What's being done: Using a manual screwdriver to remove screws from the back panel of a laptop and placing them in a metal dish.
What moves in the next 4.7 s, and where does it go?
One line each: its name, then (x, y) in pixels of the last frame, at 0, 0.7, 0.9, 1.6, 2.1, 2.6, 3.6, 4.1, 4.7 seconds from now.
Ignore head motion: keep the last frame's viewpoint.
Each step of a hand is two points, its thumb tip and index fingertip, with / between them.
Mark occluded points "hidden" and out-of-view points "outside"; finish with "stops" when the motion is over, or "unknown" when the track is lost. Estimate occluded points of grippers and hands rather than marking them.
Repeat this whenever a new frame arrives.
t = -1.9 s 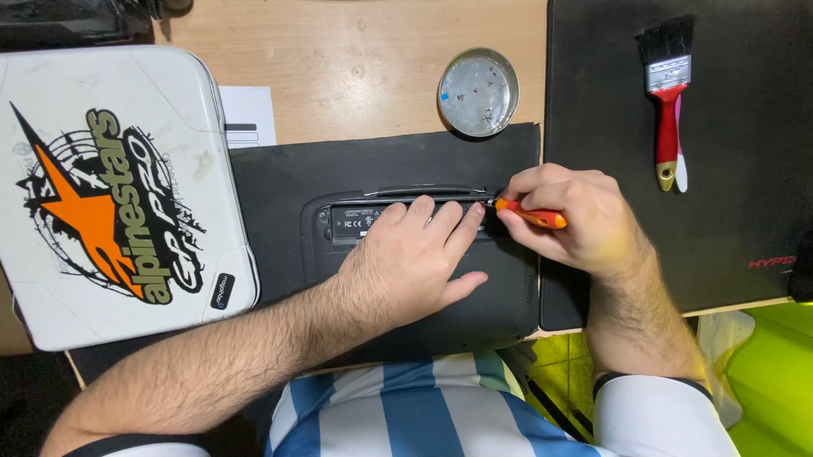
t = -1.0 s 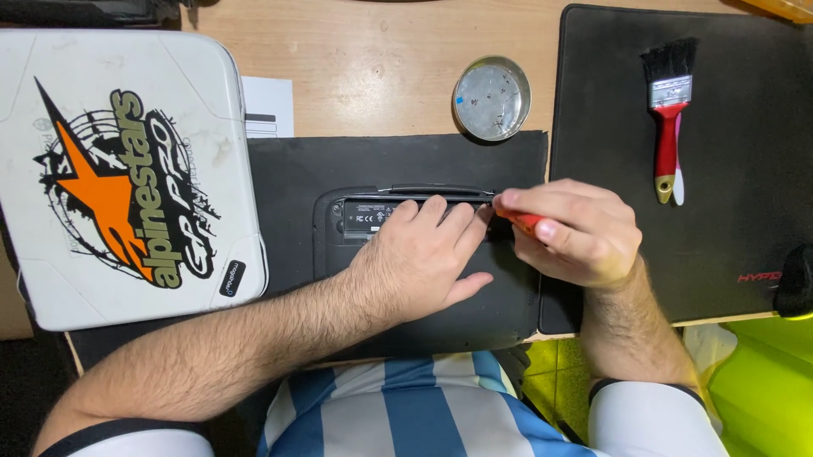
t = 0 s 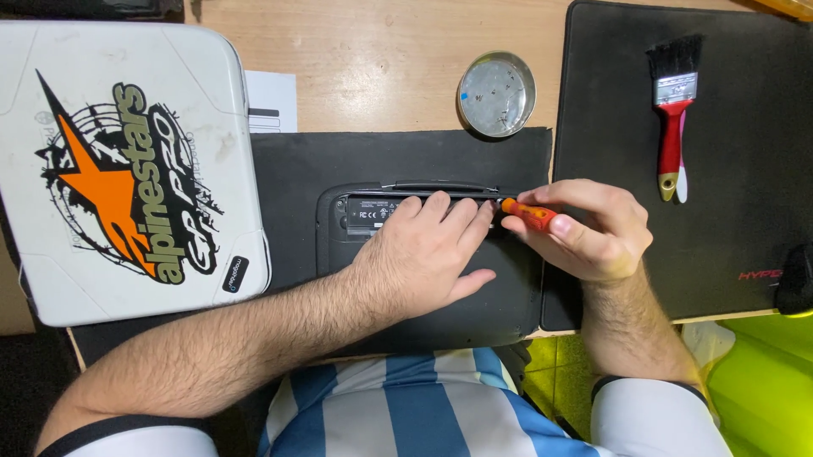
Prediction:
red and orange screwdriver: (530, 215) (522, 212) (522, 212) (522, 220) (525, 224) (524, 225) (609, 82) (561, 36) (565, 56)
round metal dish: (495, 95) (495, 95) (495, 95) (495, 95) (495, 95) (495, 95) (495, 95) (495, 95) (485, 125)
right hand: (519, 218)/(548, 225) (515, 217)/(524, 223) (510, 219)/(526, 219) (513, 222)/(531, 234) (507, 222)/(530, 232) (500, 226)/(540, 237) (611, 75)/(672, 34) (580, 25)/outside (577, 43)/(585, 9)

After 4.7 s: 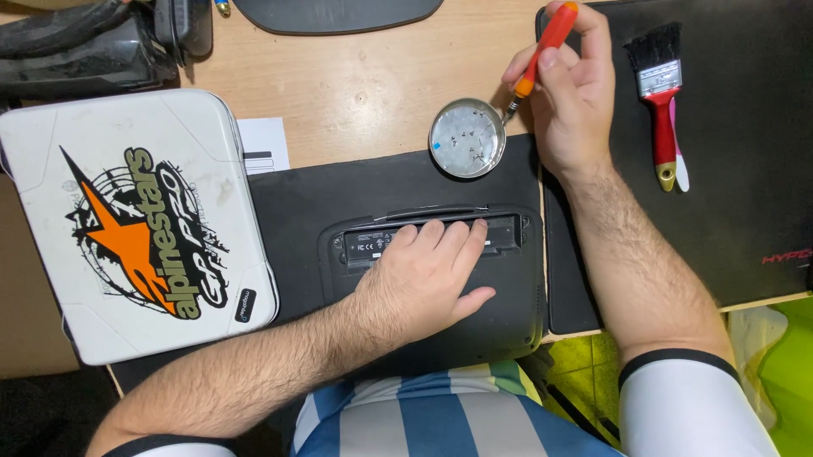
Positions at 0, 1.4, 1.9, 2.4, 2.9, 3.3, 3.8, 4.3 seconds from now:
red and orange screwdriver: (536, 63) (498, 98) (519, 121) (437, 255) (433, 246) (433, 247) (435, 244) (436, 234)
left hand: (492, 291)/(479, 225) (491, 293)/(478, 225) (496, 323)/(470, 342) (399, 272)/(373, 255) (408, 274)/(380, 248) (411, 276)/(377, 243) (415, 277)/(381, 235) (415, 276)/(380, 235)
right hand: (544, 51)/(549, 17) (486, 105)/(531, 60) (507, 122)/(568, 71) (424, 260)/(455, 261) (427, 249)/(463, 265) (426, 248)/(464, 266) (427, 247)/(463, 263) (427, 244)/(462, 243)

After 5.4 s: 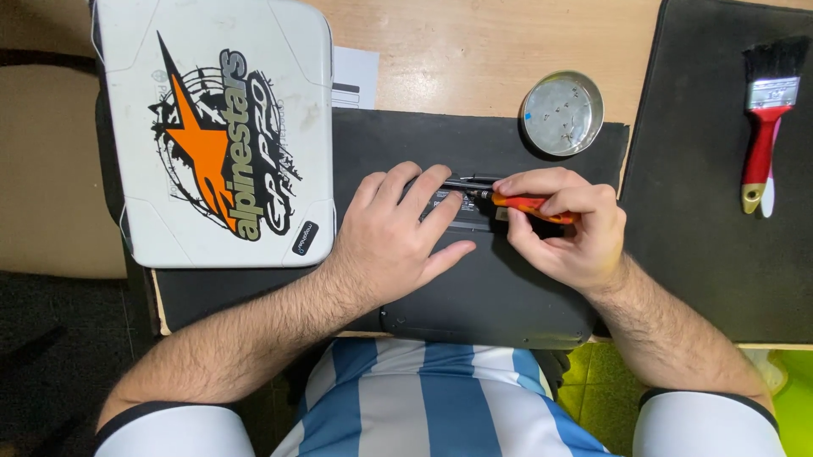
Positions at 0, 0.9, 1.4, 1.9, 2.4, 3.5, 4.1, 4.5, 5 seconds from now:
red and orange screwdriver: (521, 203) (518, 200) (519, 201) (530, 202) (523, 195) (494, 201) (465, 199) (467, 201) (474, 201)
left hand: (471, 242)/(452, 198) (471, 240)/(451, 200) (472, 244)/(459, 195) (486, 259)/(461, 194) (479, 257)/(456, 198) stops
right hand: (506, 211)/(554, 213) (505, 208)/(549, 210) (504, 204)/(538, 212) (513, 202)/(557, 202) (508, 197)/(545, 188) (482, 203)/(498, 204) (467, 202)/(458, 193) (468, 204)/(463, 199) (464, 198)/(472, 200)

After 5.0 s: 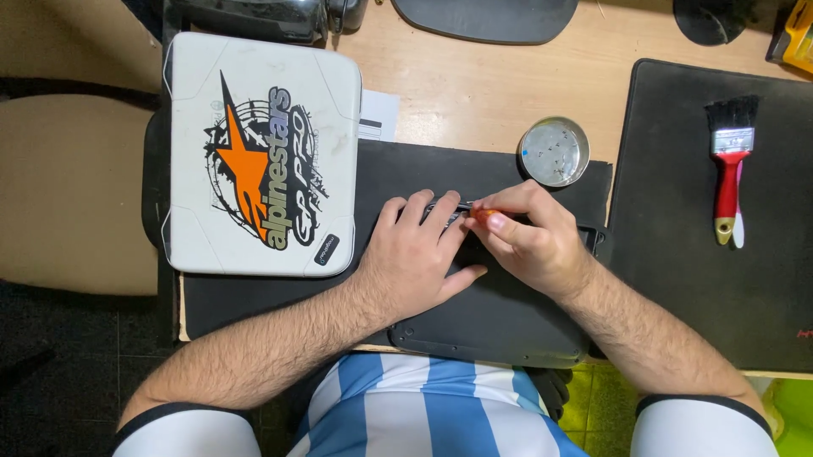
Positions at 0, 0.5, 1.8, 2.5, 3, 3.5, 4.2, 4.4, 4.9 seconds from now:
red and orange screwdriver: (483, 217) (482, 216) (482, 217) (481, 216) (483, 218) (624, 142) (607, 134) (609, 134) (615, 156)
left hand: (480, 270)/(459, 227) (480, 270)/(459, 226) (478, 269)/(459, 226) (477, 268)/(458, 230) (477, 268)/(459, 226) (479, 266)/(464, 219) (477, 258)/(462, 241) stops
right hand: (474, 216)/(482, 214) (475, 214)/(477, 211) (475, 216)/(478, 211) (476, 218)/(479, 213) (475, 220)/(479, 221) (609, 144)/(679, 117) (595, 139)/(653, 120) (597, 139)/(653, 119) (607, 153)/(658, 134)

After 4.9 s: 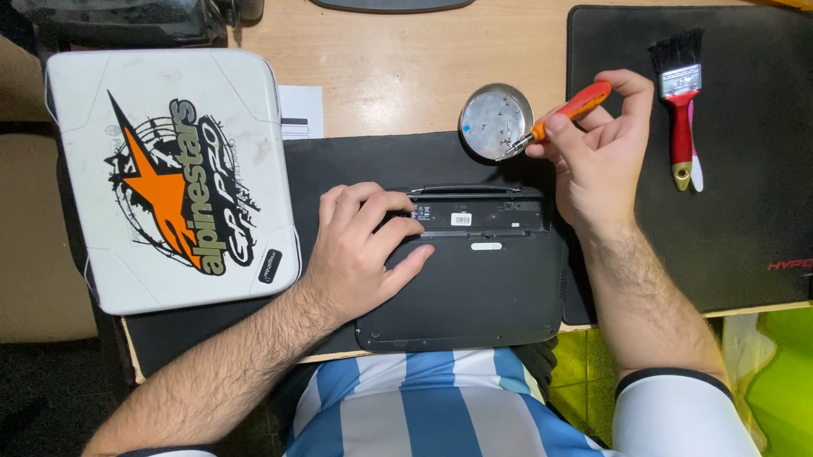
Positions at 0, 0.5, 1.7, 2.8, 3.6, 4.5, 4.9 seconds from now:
red and orange screwdriver: (560, 117) (548, 142) (528, 184) (504, 202) (492, 209) (485, 209) (491, 203)
left hand: (431, 243)/(414, 230) (455, 236)/(434, 235) (465, 214)/(456, 214) (468, 241)/(459, 218) (471, 239)/(462, 208) (469, 237)/(458, 212) (467, 240)/(459, 213)
right hand: (550, 114)/(600, 86) (540, 144)/(597, 102) (516, 191)/(573, 158) (485, 204)/(533, 188) (475, 208)/(508, 203) (467, 204)/(487, 209) (479, 198)/(500, 195)

